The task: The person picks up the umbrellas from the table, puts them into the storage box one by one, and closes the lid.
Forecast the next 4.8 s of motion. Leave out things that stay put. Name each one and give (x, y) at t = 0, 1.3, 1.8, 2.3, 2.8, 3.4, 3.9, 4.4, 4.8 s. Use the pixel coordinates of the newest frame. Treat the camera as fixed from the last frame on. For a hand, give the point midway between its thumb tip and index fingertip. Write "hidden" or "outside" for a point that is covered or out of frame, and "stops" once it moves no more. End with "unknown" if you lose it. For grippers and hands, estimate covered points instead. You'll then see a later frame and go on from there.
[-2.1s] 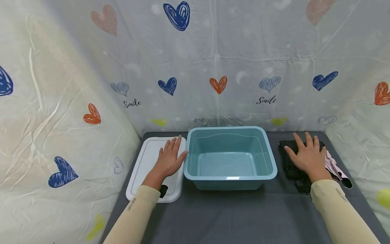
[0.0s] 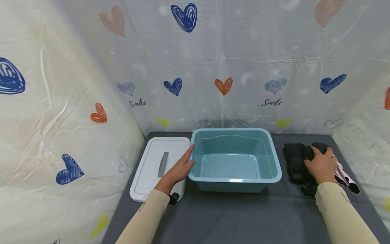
black folded umbrella: (321, 161) (305, 150) (291, 144) (276, 144) (260, 145) (243, 147) (233, 149) (228, 148) (223, 148)
right hand: (295, 152) (282, 139) (270, 136) (255, 134) (240, 135) (223, 139) (214, 141) (208, 140) (202, 142)

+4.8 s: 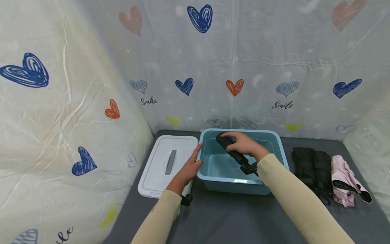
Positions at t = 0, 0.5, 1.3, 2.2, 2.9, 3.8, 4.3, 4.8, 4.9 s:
black folded umbrella: (232, 148) (226, 151) (222, 158) (220, 161) (213, 165) stops
right hand: (211, 142) (206, 145) (201, 152) (200, 156) (200, 153) (211, 149) (219, 148) (231, 146) (237, 146)

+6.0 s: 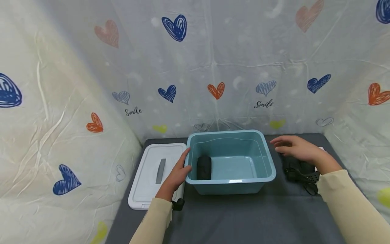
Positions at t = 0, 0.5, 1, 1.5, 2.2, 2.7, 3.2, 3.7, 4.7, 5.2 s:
pink umbrella with black lining: (325, 165) (325, 165) (325, 165) (325, 165) (325, 167) (325, 166) (324, 166) (323, 166) (323, 162) (317, 158)
right hand: (258, 145) (270, 148) (283, 150) (294, 155) (304, 157) (303, 159) (301, 160) (302, 160) (301, 156) (294, 150)

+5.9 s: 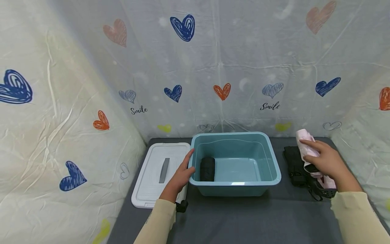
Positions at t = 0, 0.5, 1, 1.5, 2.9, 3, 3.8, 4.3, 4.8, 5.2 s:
pink umbrella with black lining: (313, 156) (302, 151) (284, 146) (272, 143) (242, 150) (240, 150) (230, 153) (225, 156) (225, 161) (225, 163)
right hand: (287, 147) (277, 144) (263, 141) (251, 138) (223, 147) (221, 147) (212, 152) (208, 155) (209, 160) (210, 163)

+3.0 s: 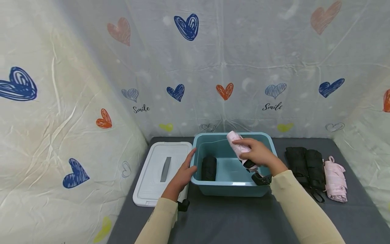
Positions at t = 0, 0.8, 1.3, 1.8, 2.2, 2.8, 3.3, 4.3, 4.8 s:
pink umbrella with black lining: (243, 150) (232, 153) (227, 156) (227, 161) (226, 163) (226, 165) (222, 170) stops
right hand: (223, 147) (214, 151) (210, 155) (211, 160) (211, 163) (211, 166) (206, 157) (217, 156) (224, 156)

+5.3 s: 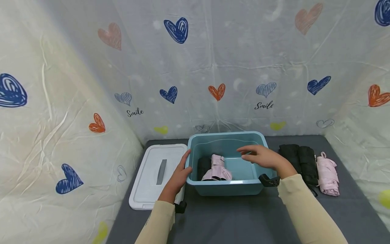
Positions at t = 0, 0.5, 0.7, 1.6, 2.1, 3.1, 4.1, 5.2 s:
right hand: (227, 153) (239, 149) (245, 148) (261, 148) (274, 150) (285, 154) (286, 160) (289, 154)

